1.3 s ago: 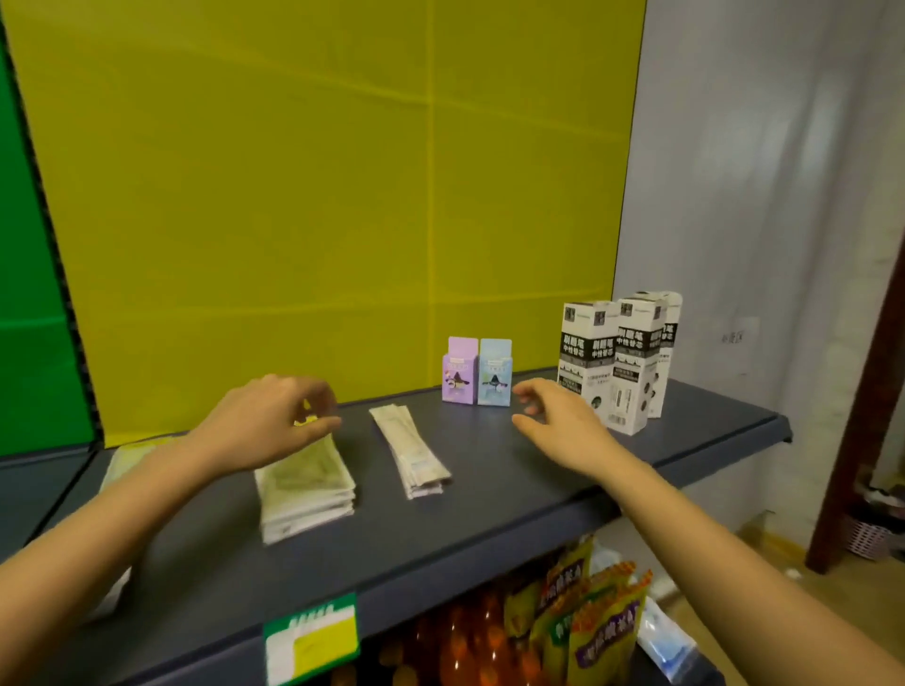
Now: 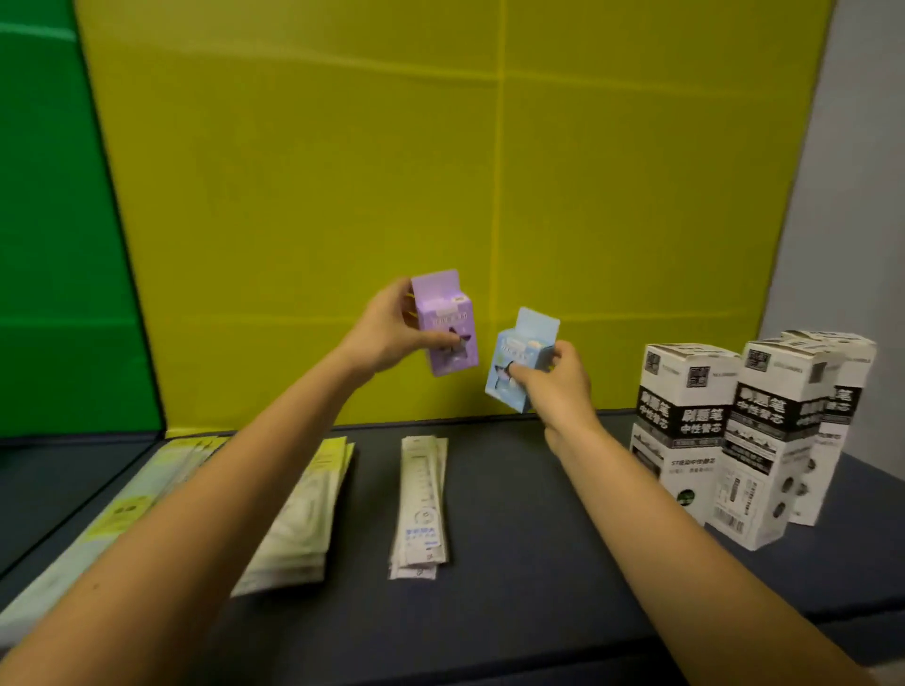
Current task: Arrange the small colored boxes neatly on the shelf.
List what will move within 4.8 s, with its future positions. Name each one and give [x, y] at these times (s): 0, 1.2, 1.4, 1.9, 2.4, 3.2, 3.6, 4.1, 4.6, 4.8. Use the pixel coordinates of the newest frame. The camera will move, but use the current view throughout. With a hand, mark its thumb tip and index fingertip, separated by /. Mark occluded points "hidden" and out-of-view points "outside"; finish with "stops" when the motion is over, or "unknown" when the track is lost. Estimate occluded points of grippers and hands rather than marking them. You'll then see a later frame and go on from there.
small purple box: [447, 325] outside outside outside outside outside stops
small light blue box: [520, 362] outside outside outside outside outside outside outside outside outside
left hand: [448, 347]/[430, 296] outside outside outside outside outside outside outside outside outside
right hand: [509, 365]/[531, 345] outside outside outside outside outside outside outside outside outside

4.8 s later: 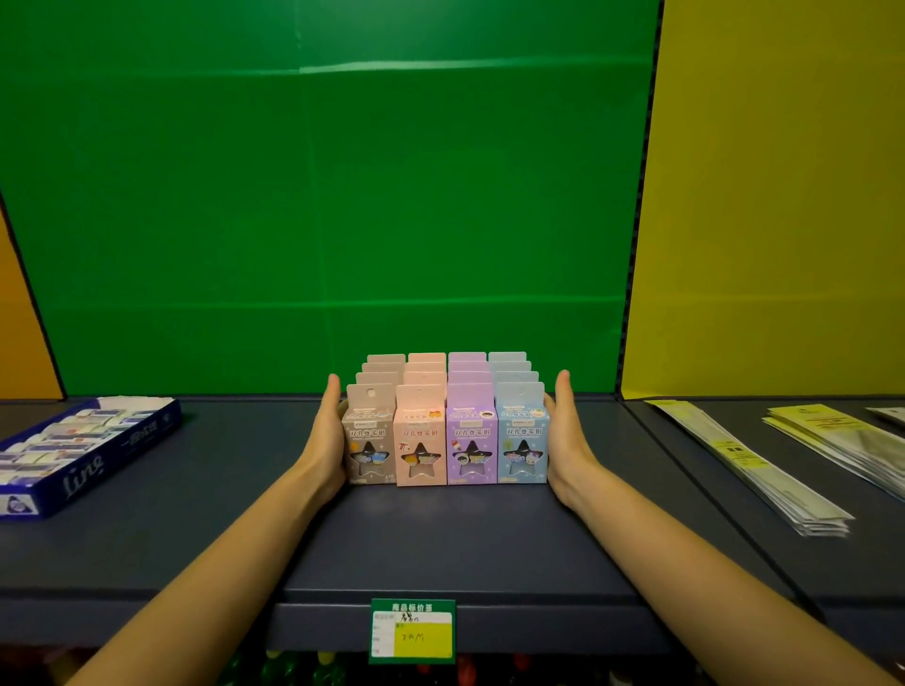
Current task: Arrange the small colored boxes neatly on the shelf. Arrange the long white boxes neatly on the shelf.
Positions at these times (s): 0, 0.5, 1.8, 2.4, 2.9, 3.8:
left hand: [339, 372]/[387, 394] [350, 388]/[346, 389] outside outside outside outside
right hand: [556, 371]/[506, 389] [639, 436]/[636, 424] outside outside outside outside

